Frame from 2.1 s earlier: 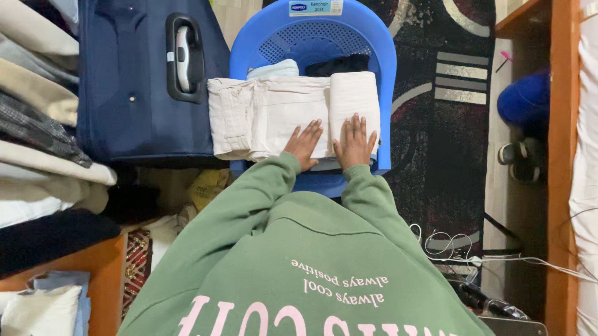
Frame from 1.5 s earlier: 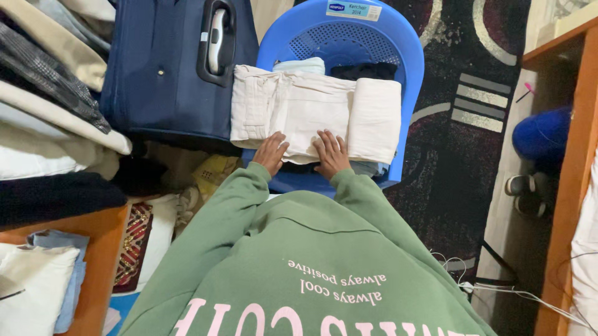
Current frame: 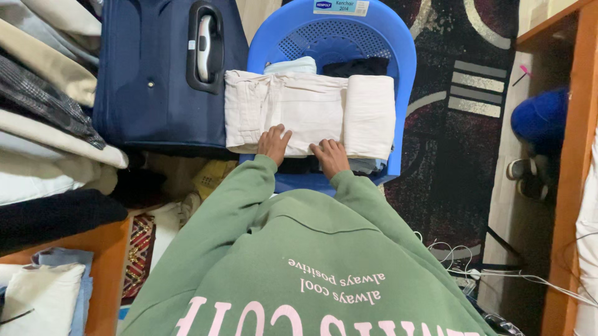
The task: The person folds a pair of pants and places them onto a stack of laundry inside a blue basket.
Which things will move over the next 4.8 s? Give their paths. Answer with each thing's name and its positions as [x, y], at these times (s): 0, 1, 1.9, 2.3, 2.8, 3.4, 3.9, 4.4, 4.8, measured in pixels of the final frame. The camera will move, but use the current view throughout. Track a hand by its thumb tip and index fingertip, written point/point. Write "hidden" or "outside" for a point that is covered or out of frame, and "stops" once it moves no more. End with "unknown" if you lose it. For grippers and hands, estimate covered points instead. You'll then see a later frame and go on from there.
left hand: [282, 143]/[289, 132] [289, 155]/[300, 128] [299, 162]/[301, 127] [319, 152]/[325, 126] [320, 141]/[320, 118] [306, 130]/[291, 113] [320, 131]/[317, 111] [316, 122]/[310, 102] [316, 117]/[312, 99]
right hand: [324, 155]/[312, 145] [307, 163]/[307, 134] [322, 137]/[333, 116] [331, 137]/[337, 119] [332, 138]/[338, 118] [334, 136]/[336, 119] [329, 135]/[334, 121] [330, 130]/[333, 130] [331, 128]/[333, 128]

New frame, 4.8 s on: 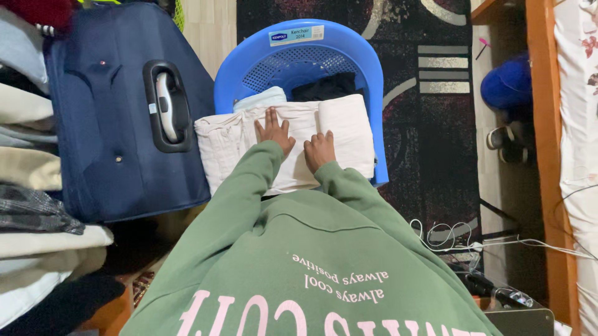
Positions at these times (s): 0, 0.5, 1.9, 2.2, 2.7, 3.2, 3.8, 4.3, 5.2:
left hand: [291, 140]/[284, 123] [289, 137]/[289, 112] [300, 133]/[299, 113] [305, 130]/[310, 114] [305, 129]/[311, 116] [296, 134]/[300, 114] [291, 139]/[287, 121] [288, 134]/[288, 125] [289, 132]/[288, 117]
right hand: [308, 149]/[310, 148] [308, 147]/[309, 146] [306, 148]/[306, 132] stops

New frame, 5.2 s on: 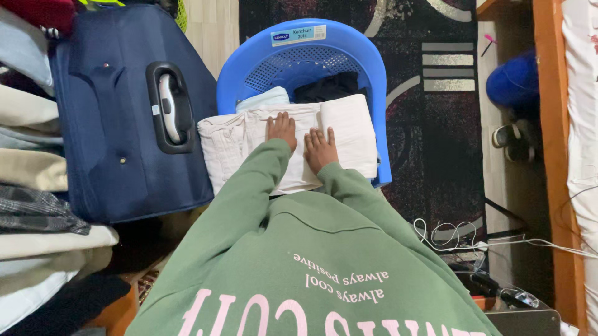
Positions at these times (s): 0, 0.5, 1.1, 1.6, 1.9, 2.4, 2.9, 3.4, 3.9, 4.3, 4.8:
cream-white pants: [289, 146] [289, 146] [289, 146] [289, 146] [289, 146] [287, 138] [281, 140] [272, 144] [262, 144] stops
left hand: [291, 134]/[290, 118] [291, 136]/[292, 114] [288, 136]/[279, 114] [284, 142]/[267, 125] [307, 143]/[293, 125] [344, 153]/[334, 133] [335, 144]/[337, 134] [308, 132]/[316, 135] [291, 183]/[292, 162] [275, 182]/[278, 153] [276, 172]/[276, 155]
right hand: [307, 153]/[308, 133] [307, 152]/[308, 133] [307, 152]/[308, 133] [309, 159]/[306, 141] [338, 138]/[347, 122] [364, 138]/[377, 134] [340, 136]/[355, 120] [314, 145]/[322, 123] [296, 152]/[300, 131] [284, 161]/[285, 142] [277, 170]/[279, 159]

